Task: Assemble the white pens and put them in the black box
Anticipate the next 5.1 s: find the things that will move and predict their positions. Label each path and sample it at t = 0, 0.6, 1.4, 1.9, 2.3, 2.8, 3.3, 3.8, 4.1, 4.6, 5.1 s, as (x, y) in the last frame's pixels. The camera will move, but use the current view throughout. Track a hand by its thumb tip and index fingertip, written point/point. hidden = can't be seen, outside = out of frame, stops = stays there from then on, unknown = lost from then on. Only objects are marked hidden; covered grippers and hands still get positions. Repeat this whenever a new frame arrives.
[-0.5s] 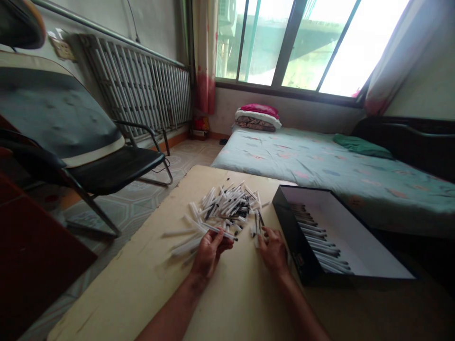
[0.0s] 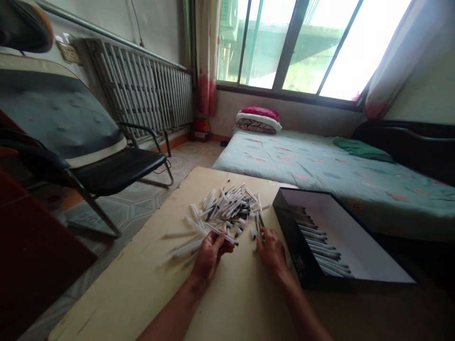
white pen: (222, 235) (231, 235) (238, 244) (239, 246) (242, 247) (244, 248) (269, 238) (309, 209) (297, 211) hidden hidden
left hand: (226, 234)/(226, 235) (227, 240)/(233, 231) (230, 246)/(237, 241) (234, 248)/(236, 247) (236, 249)/(237, 248) (237, 249)/(238, 248) (231, 244)/(234, 232) (222, 235)/(224, 230) (221, 235)/(223, 230) (210, 232)/(212, 226) (204, 229)/(205, 223)
right hand: (261, 239)/(259, 234) (258, 248)/(255, 244) (252, 250)/(249, 246) (253, 249)/(248, 251) (255, 248)/(251, 251) (255, 248)/(252, 251) (275, 241)/(271, 237) (315, 212)/(312, 213) (303, 216)/(301, 218) (305, 207)/(301, 206) (225, 248)/(218, 241)

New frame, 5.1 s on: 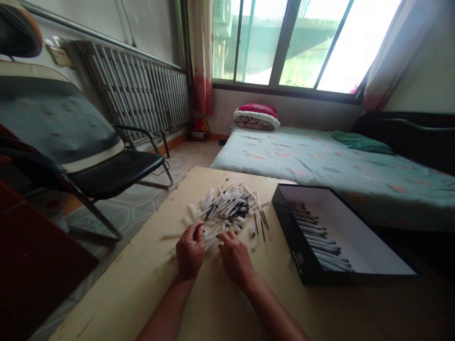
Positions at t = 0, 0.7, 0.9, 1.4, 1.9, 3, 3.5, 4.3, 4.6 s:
white pen: (213, 242) (232, 236) (219, 229) (209, 230) (206, 226) (224, 236) (213, 231) (222, 235) (224, 235)
thin ink refill: hidden hidden hidden (251, 215) (237, 240) (233, 242) hidden hidden hidden
small black pen tip: hidden hidden hidden hidden hidden hidden (235, 234) (242, 249) (242, 246)
left hand: (201, 229)/(203, 223) (225, 240)/(229, 235) (220, 235)/(222, 231) (215, 231)/(214, 227) (204, 224)/(203, 224) (225, 237)/(224, 234) (214, 232)/(214, 228) (225, 237)/(224, 234) (227, 238)/(227, 235)
right hand: (224, 247)/(216, 240) (251, 233)/(245, 228) (250, 216)/(249, 215) (254, 223)/(252, 222) (251, 253)/(249, 250) (248, 252)/(243, 244) (243, 239)/(234, 238) (245, 248)/(244, 246) (243, 247)/(243, 244)

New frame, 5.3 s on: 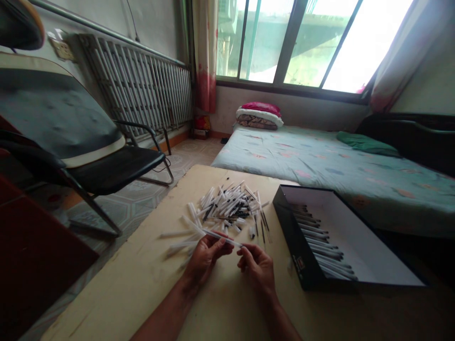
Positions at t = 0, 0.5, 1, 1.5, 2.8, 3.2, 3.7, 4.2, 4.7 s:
white pen: (223, 238) (222, 238) (222, 237) (222, 238) (223, 238) (222, 238) (223, 239) (227, 240) (246, 231)
left hand: (225, 240)/(226, 238) (226, 240)/(226, 238) (226, 239)/(225, 238) (225, 239)/(225, 237) (226, 239)/(225, 237) (227, 240)/(226, 238) (227, 240)/(226, 238) (233, 245)/(233, 242) (222, 229)/(224, 229)
right hand: (242, 248)/(240, 250) (242, 247)/(240, 252) (244, 245)/(240, 256) (243, 246)/(239, 254) (244, 246)/(238, 256) (242, 247)/(239, 261) (243, 247)/(240, 260) (240, 250)/(235, 246) (250, 242)/(246, 245)

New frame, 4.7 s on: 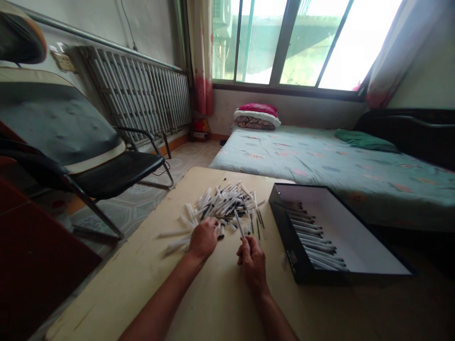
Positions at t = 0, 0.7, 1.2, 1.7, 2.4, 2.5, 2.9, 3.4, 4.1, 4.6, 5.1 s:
white pen: (240, 228) (241, 229) (226, 240) (222, 242) (223, 243) (223, 243) (241, 228) (308, 201) hidden hidden hidden
translucent pen cap: hidden (215, 220) (208, 227) (209, 228) (216, 233) (216, 233) hidden hidden hidden hidden hidden
left hand: (218, 228)/(220, 228) (220, 221)/(219, 221) (211, 229)/(211, 226) (211, 227)/(212, 228) (217, 230)/(220, 233) (217, 230)/(220, 233) (214, 229)/(219, 227) (217, 229)/(220, 230) (218, 230)/(221, 232) (211, 235)/(212, 232) (199, 230)/(200, 227)
right hand: (244, 239)/(241, 242) (241, 242)/(239, 241) (233, 251)/(230, 248) (230, 253)/(227, 253) (229, 253)/(224, 263) (230, 251)/(224, 263) (248, 240)/(239, 243) (318, 208)/(314, 208) (303, 195)/(297, 194) (254, 231)/(251, 232) (233, 217)/(229, 210)

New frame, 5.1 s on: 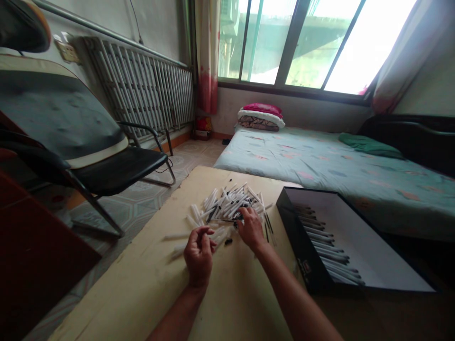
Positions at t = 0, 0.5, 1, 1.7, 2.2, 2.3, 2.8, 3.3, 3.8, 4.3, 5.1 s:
white pen: hidden hidden (221, 234) (207, 229) (202, 227) (202, 226) (222, 235) (210, 227) (215, 231) (217, 232) (223, 235)
thin ink refill: hidden hidden hidden (258, 226) (232, 239) (232, 239) (229, 238) hidden hidden hidden hidden
small black pen tip: hidden hidden hidden (228, 242) (228, 242) (228, 242) (228, 242) (228, 242) (232, 241) (241, 241) (242, 245)
left hand: (208, 234)/(209, 230) (213, 234)/(213, 230) (224, 232)/(227, 236) (207, 225)/(209, 228) (199, 222)/(200, 225) (202, 223)/(203, 226) (224, 233)/(224, 233) (208, 228)/(211, 226) (217, 229)/(217, 230) (221, 231)/(221, 231) (229, 237)/(227, 235)
right hand: (241, 221)/(237, 212) (243, 223)/(236, 222) (244, 240)/(241, 239) (261, 228)/(258, 229) (250, 250)/(245, 250) (250, 250)/(245, 250) (245, 248)/(240, 250) (239, 246)/(230, 244) (239, 245)/(231, 244) (241, 244)/(240, 246) (243, 247)/(245, 246)

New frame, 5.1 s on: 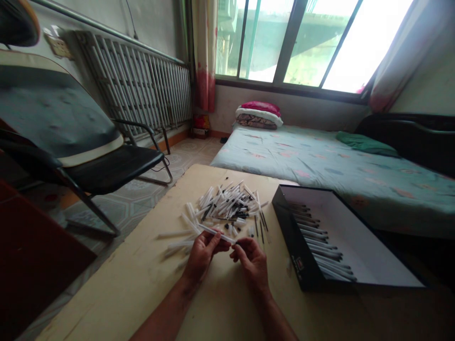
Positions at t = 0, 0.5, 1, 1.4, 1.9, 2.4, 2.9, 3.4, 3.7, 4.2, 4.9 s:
white pen: (217, 234) (217, 235) (219, 236) (218, 235) (217, 233) (216, 233) (216, 233) (217, 233) (218, 235) (249, 230) (238, 233)
translucent pen cap: hidden hidden hidden hidden hidden hidden hidden hidden hidden (224, 235) (218, 221)
left hand: (222, 235)/(221, 233) (224, 237)/(223, 235) (225, 238)/(224, 236) (223, 236)/(222, 235) (222, 235)/(221, 234) (222, 235)/(220, 233) (222, 235)/(221, 234) (223, 236)/(222, 235) (223, 236)/(223, 236) (229, 235)/(230, 236) (222, 222)/(220, 216)
right hand: (236, 245)/(239, 244) (239, 243)/(237, 251) (240, 242)/(238, 249) (240, 242)/(235, 257) (239, 242)/(234, 251) (236, 244)/(234, 245) (237, 243)/(234, 251) (237, 243)/(234, 255) (238, 244)/(233, 254) (248, 242)/(243, 241) (243, 247)/(238, 245)

